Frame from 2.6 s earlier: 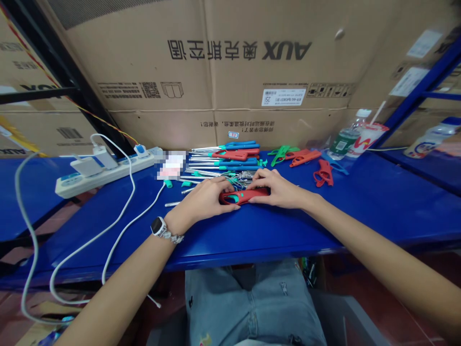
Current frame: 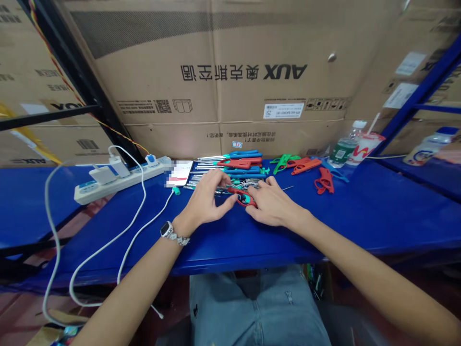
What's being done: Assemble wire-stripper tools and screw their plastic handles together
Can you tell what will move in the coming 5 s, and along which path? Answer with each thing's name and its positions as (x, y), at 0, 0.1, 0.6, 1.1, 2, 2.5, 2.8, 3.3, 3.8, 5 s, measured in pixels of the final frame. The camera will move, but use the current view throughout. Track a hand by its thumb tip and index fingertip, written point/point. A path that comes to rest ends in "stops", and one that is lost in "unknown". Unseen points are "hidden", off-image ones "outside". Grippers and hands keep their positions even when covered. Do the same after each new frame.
red-handled tool with long metal tube: (241, 196) (241, 193) (240, 191) (236, 188) (226, 186) (195, 190) (194, 190) (202, 193) stops
left hand: (237, 194)/(229, 189) (229, 183)/(215, 196) (242, 168)/(247, 180) (249, 156)/(243, 173) (237, 182)/(233, 189) (213, 181)/(210, 185) (213, 184)/(211, 187) (220, 187)/(215, 193) (222, 190)/(219, 196) (224, 191)/(220, 198)
right hand: (245, 205)/(251, 200) (247, 201)/(251, 198) (240, 202)/(241, 196) (239, 192)/(255, 209) (233, 172)/(236, 174) (235, 189)/(232, 191) (233, 192)/(232, 189) (265, 167)/(260, 167) (259, 171)/(255, 172) (258, 173)/(259, 175)

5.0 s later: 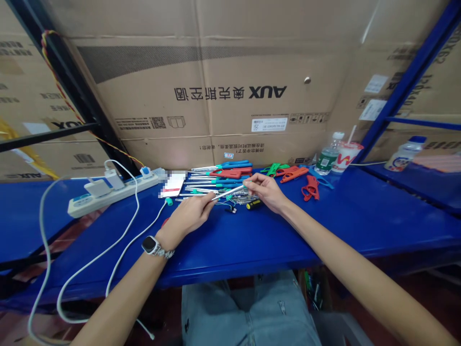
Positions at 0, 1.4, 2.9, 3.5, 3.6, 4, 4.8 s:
red-handled tool with long metal tube: (193, 207) (195, 207) (216, 201) (229, 200) (231, 198) stops
small teal plastic collar: hidden (247, 184) (227, 196) (237, 194) (239, 191) (247, 185) (243, 186)
left hand: (214, 201)/(211, 208) (215, 200)/(212, 205) (225, 201)/(228, 187) (239, 203)/(241, 176) (243, 203)/(243, 175) (230, 202)/(227, 201) (237, 202)/(233, 206)
right hand: (244, 184)/(246, 185) (245, 179)/(250, 183) (224, 188)/(231, 204) (234, 183)/(245, 198) (238, 180)/(246, 196) (247, 171)/(257, 195) (240, 176)/(248, 198)

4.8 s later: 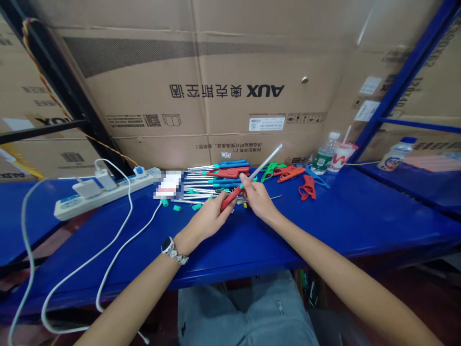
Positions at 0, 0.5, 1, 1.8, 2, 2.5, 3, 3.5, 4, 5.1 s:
red-handled tool with long metal tube: (232, 196) (246, 186) (222, 222) (232, 219) (232, 217) (222, 223) (216, 224) stops
black and yellow screwdriver: (261, 200) (261, 200) (261, 200) (251, 203) (253, 197) (242, 179) (231, 171) (213, 184) (219, 182) (245, 177)
small teal plastic collar: (241, 185) (246, 167) hidden hidden hidden hidden (189, 231) stops
left hand: (235, 202)/(231, 207) (235, 217)/(233, 219) (222, 211)/(220, 219) (244, 225)/(241, 218) (240, 220)/(240, 219) (230, 216)/(231, 215) (216, 192)/(218, 198) (190, 191)/(200, 190) (195, 195)/(203, 193) (214, 198)/(213, 201)
right hand: (238, 176)/(245, 198) (239, 189)/(240, 184) (223, 232)/(224, 220) (256, 207)/(249, 202) (257, 203)/(250, 197) (236, 181)/(243, 174) (223, 161)/(230, 159) (203, 187)/(210, 189) (208, 184)/(214, 187) (235, 172)/(237, 179)

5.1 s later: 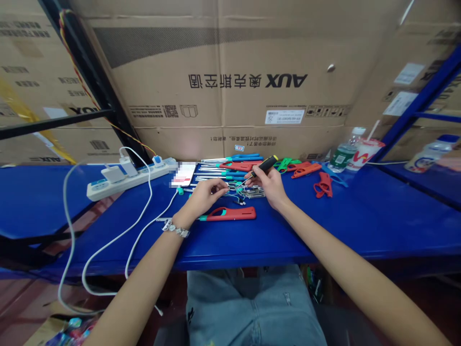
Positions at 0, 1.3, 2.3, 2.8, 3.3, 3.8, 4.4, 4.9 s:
black and yellow screwdriver: (262, 169) (258, 170) (260, 168) (259, 168) (257, 168) (275, 165) (264, 174) (263, 174)
left hand: (228, 189)/(227, 192) (233, 197)/(235, 188) (236, 199)/(239, 191) (237, 198)/(240, 190) (237, 199)/(240, 191) (254, 214)/(249, 200) (248, 226)/(237, 217) (247, 221)/(236, 213)
right hand: (252, 164)/(252, 171) (246, 169)/(249, 174) (248, 168)/(250, 175) (248, 168)/(250, 175) (245, 171)/(248, 175) (264, 166)/(266, 171) (253, 177)/(255, 181) (251, 177)/(255, 181)

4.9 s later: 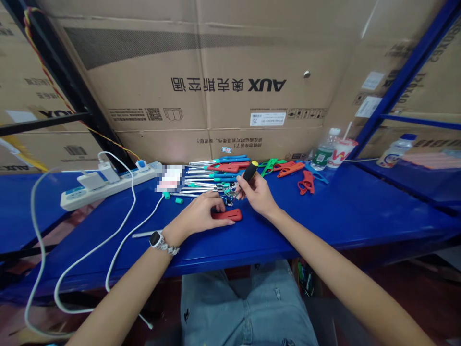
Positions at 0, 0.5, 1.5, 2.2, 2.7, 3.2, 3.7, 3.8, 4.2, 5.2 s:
black and yellow screwdriver: (248, 175) (254, 171) (250, 172) (247, 174) (245, 175) (241, 175) (240, 175) (239, 176) (234, 174) (232, 175)
left hand: (234, 222)/(223, 215) (230, 203)/(227, 206) (240, 215)/(233, 206) (237, 216)/(230, 211) (236, 216)/(230, 210) (237, 215)/(230, 209) (238, 171)/(234, 165) (250, 167)/(240, 162) (236, 162)/(244, 160) (250, 163)/(242, 166)
right hand: (236, 178)/(240, 182) (241, 172)/(243, 177) (238, 177)/(243, 179) (235, 179)/(241, 181) (232, 180)/(239, 181) (228, 182)/(232, 177) (226, 183)/(230, 177) (225, 183)/(232, 181) (230, 182)/(233, 186) (223, 189)/(232, 187)

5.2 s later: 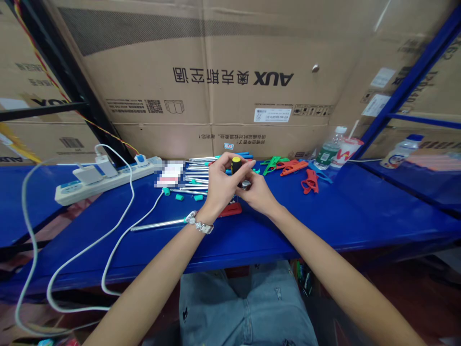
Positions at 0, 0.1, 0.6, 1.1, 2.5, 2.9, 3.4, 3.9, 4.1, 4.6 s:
left hand: (256, 159)/(247, 162) (252, 159)/(252, 161) (252, 159)/(250, 163) (258, 163)/(248, 163) (251, 160)/(256, 163) (251, 161)/(255, 166) (234, 204)/(229, 200) (236, 211)/(232, 208) stops
right hand: (226, 186)/(235, 185) (229, 185)/(233, 183) (226, 187)/(237, 184) (227, 186)/(240, 185) (234, 185)/(237, 186) (231, 185)/(233, 181) (228, 183)/(236, 174) (225, 184)/(233, 184) (225, 182)/(234, 179) (228, 185)/(239, 182)

